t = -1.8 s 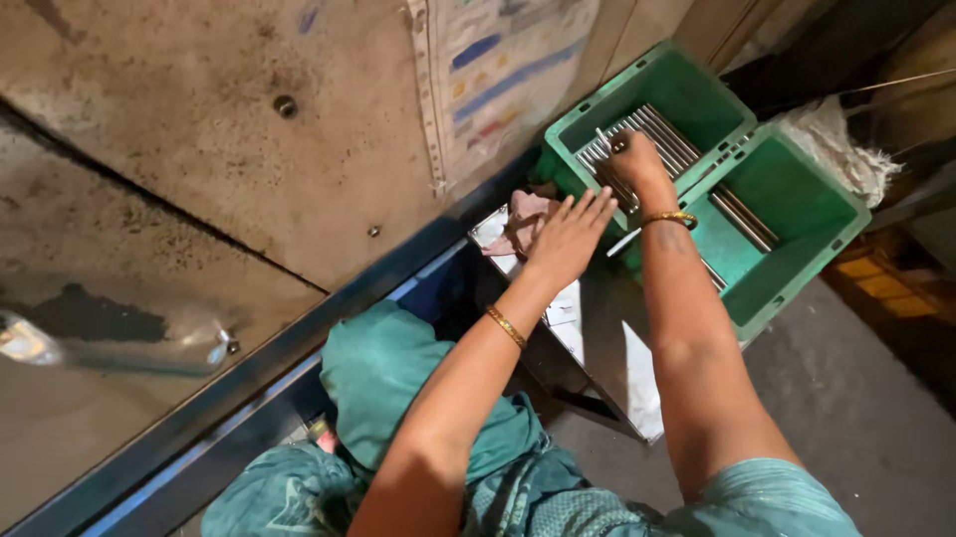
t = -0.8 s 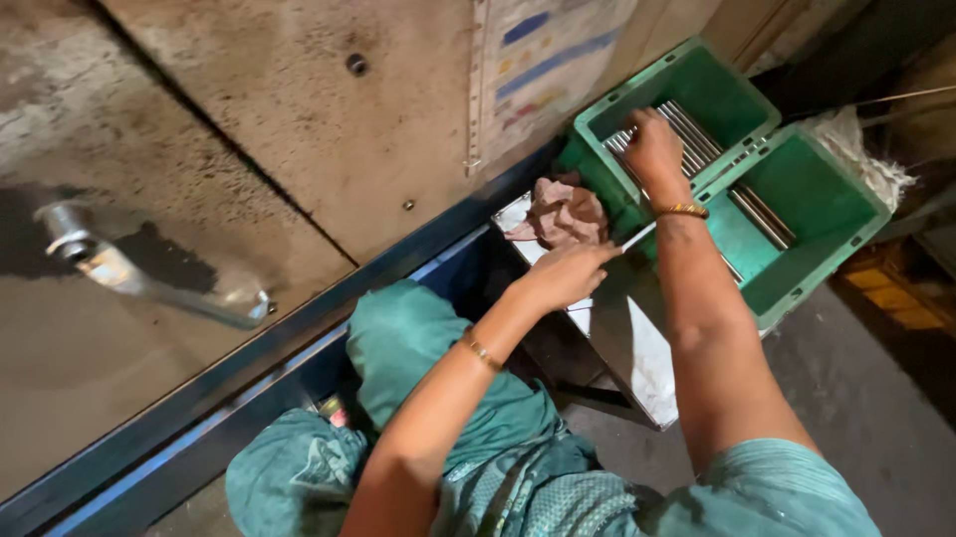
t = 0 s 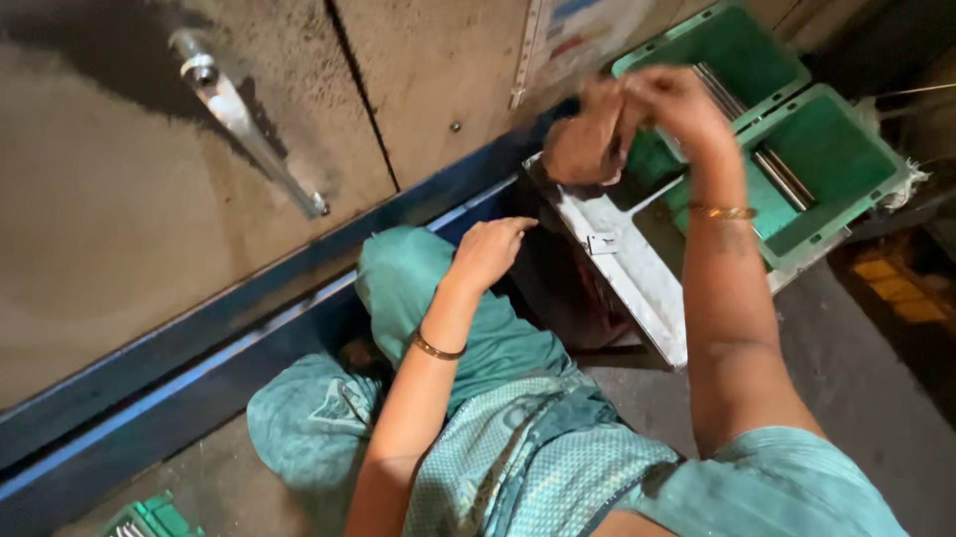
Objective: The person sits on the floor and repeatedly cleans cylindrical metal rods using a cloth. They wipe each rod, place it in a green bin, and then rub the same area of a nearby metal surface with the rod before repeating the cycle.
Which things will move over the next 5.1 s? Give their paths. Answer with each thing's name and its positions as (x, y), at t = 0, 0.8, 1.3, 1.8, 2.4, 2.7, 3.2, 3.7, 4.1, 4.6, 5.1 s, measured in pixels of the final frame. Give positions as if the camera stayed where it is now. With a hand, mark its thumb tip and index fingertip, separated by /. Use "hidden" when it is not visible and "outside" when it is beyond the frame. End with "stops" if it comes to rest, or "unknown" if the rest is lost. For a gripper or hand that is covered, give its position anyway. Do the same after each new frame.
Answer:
pink cloth rag: (587, 142) (417, 254) (344, 295) (342, 288) (299, 282) (354, 298) (323, 315) (344, 281) (315, 278) (482, 208) (714, 151)
left hand: (520, 235)/(533, 221) (325, 321)/(363, 283) (261, 336)/(292, 288) (262, 318)/(282, 278) (210, 333)/(220, 294) (294, 314)/(303, 280) (275, 310)/(285, 300) (289, 308)/(287, 278) (283, 295)/(263, 265) (492, 181)/(471, 157) (731, 110)/(742, 87)
right hand: (626, 82)/(621, 93) (413, 323)/(363, 325) (256, 397)/(242, 322) (205, 434)/(215, 315) (292, 392)/(214, 321) (293, 457)/(273, 312) (324, 439)/(200, 362) (254, 450)/(261, 303) (347, 405)/(320, 276) (521, 222)/(502, 162) (776, 104)/(776, 102)

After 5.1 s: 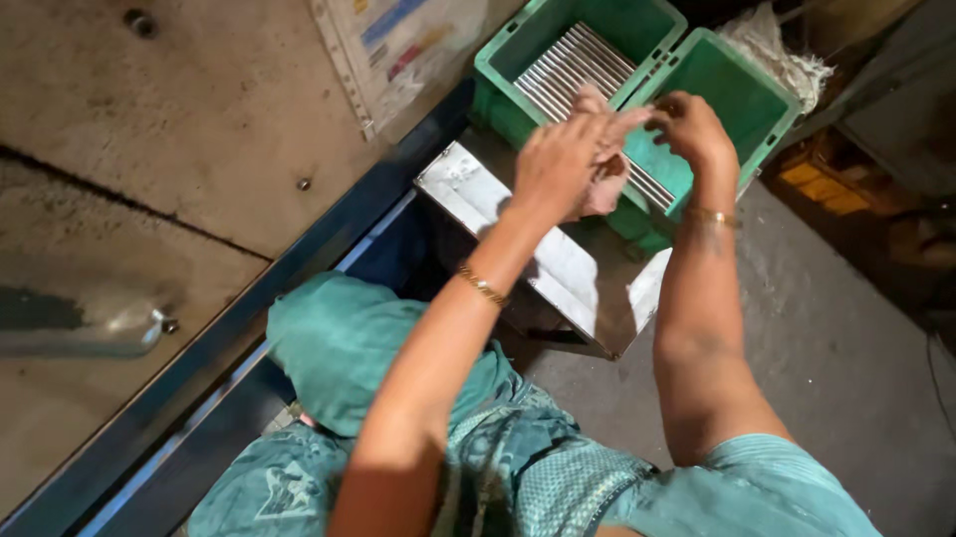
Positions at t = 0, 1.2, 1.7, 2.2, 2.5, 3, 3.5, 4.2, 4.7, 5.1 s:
pink cloth rag: (602, 161) (389, 283) (257, 414) outside outside outside outside outside outside (279, 426)
steel rod: (647, 182) (661, 177) (394, 253) (42, 533) outside (203, 519) (42, 508) (251, 460) (377, 338) (401, 278)
left hand: (593, 148)/(598, 119) (300, 343)/(339, 326) outside/(139, 502) outside outside outside outside outside outside outside/(195, 498)
right hand: (649, 112)/(650, 106) (650, 211)/(662, 197) outside outside outside outside outside outside outside outside/(111, 535)

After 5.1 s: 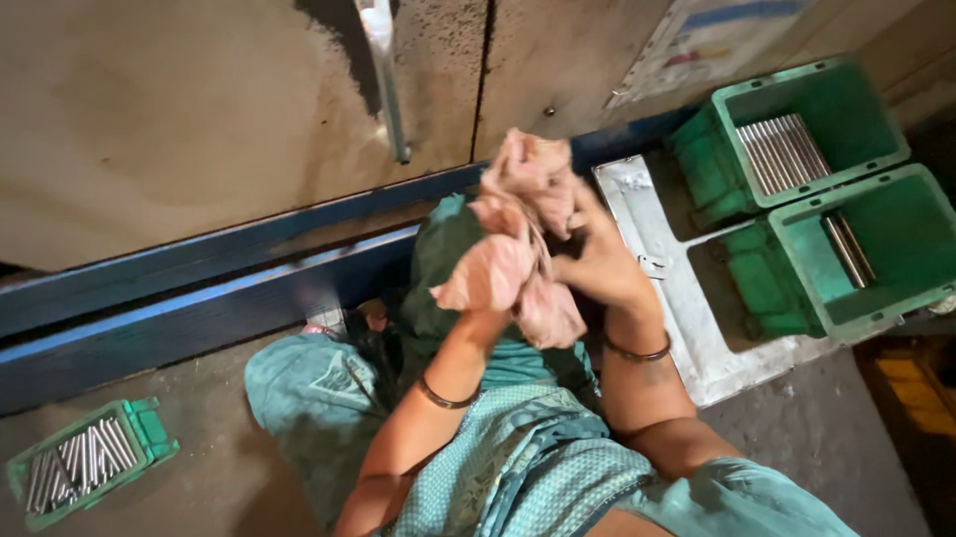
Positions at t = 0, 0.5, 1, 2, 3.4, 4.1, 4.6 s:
pink cloth rag: (518, 239) (642, 172) (651, 175) stops
steel rod: (648, 188) (663, 155) (652, 179) hidden outside outside outside
left hand: (554, 228)/(549, 207) (562, 183)/(562, 156) (552, 210)/(552, 175) (432, 297)/(436, 277) outside outside outside
right hand: (538, 257)/(545, 175) (682, 136)/(686, 135) (657, 155)/(687, 104) (432, 280)/(402, 228) outside outside outside

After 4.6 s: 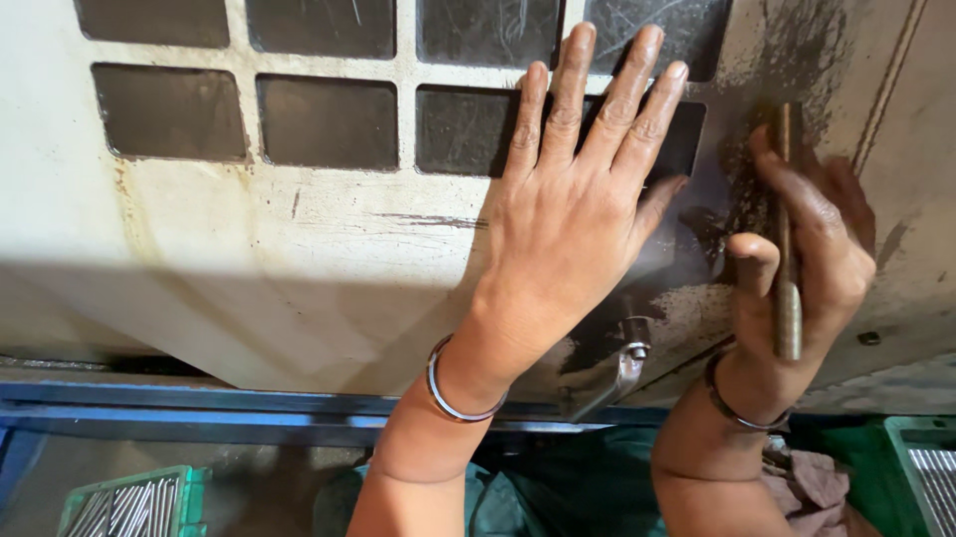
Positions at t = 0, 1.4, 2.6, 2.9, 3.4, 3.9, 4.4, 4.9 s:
steel rod: (787, 231) (913, 319) (906, 312) (889, 303) (875, 303) outside outside (689, 320)
left hand: (678, 183)/(678, 56) (761, 252)/(769, 128) (643, 271)/(618, 147) (620, 254)/(584, 111) (575, 179)/(530, 2) (598, 183)/(591, 20) (667, 280)/(657, 115) (632, 315)/(585, 186)
right hand: (722, 244)/(769, 160) (864, 293)/(902, 226) (856, 287)/(890, 220) (843, 277)/(877, 212) (824, 273)/(859, 209) (895, 303)/(938, 213) outside (599, 346)/(626, 231)

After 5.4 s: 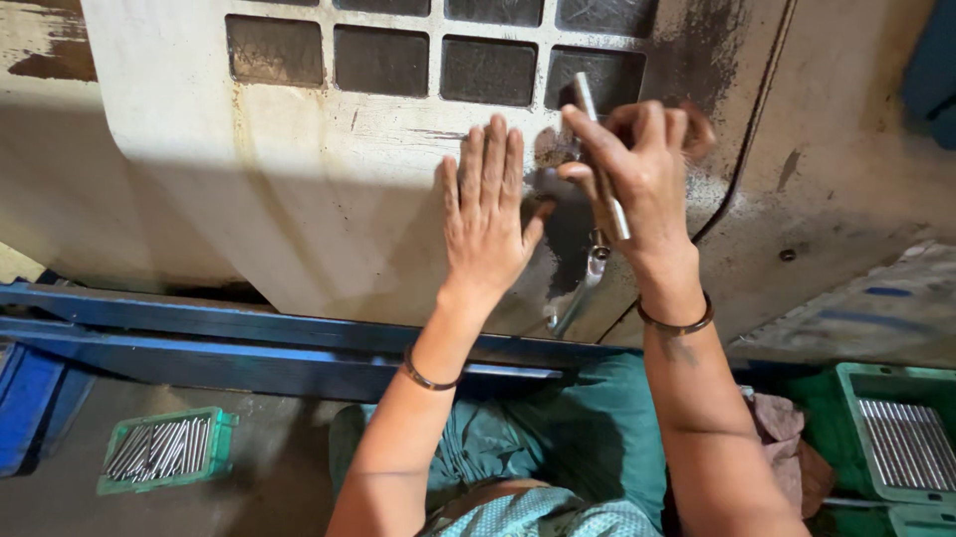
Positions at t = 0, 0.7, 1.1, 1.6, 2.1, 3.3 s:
steel rod: (602, 155) (693, 206) (753, 247) (737, 244) (716, 251) (825, 255)
left hand: (554, 203)/(511, 133) (575, 276)/(616, 233) (573, 277)/(616, 236) (576, 279)/(619, 241) (576, 284)/(616, 241) (644, 147)/(627, 65)
right hand: (554, 168)/(568, 112) (648, 204)/(674, 153) (729, 225)/(741, 184) (733, 193)/(709, 191) (705, 197)/(686, 201) (796, 228)/(824, 188)

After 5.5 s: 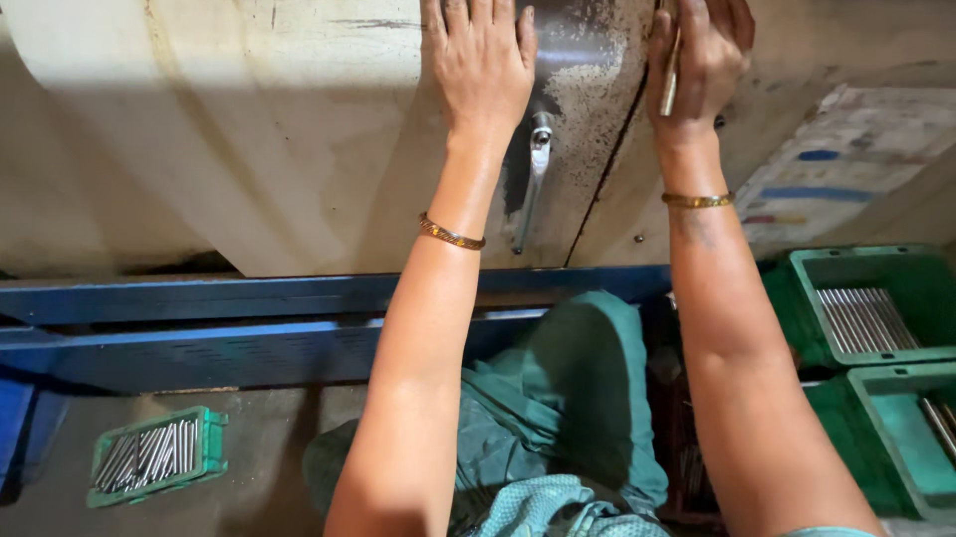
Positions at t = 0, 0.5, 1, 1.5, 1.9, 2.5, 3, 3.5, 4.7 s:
steel rod: (674, 52) (665, 70) (668, 77) (672, 68) (633, 103) (595, 180) (589, 183) (590, 166) (656, 176)
cream sliding machine door with windows and handle: (344, 112) (344, 112) (344, 112) (344, 112) (344, 112) (344, 112) (344, 112) (344, 112) (350, 137)
left hand: (528, 9)/outside (534, 67)/(504, 10) (577, 117)/(545, 52) (553, 110)/(546, 65) (535, 152)/(547, 96) (548, 176)/(539, 135) (535, 186)/(536, 138) (534, 187)/(538, 137) (509, 192)/(514, 154)
right hand: (670, 15)/outside (669, 31)/(668, 14) (676, 26)/(665, 20) (670, 23)/outside (636, 58)/(668, 18) (575, 172)/(599, 135) (585, 195)/(579, 136) (579, 158)/(572, 121) (647, 146)/(644, 134)

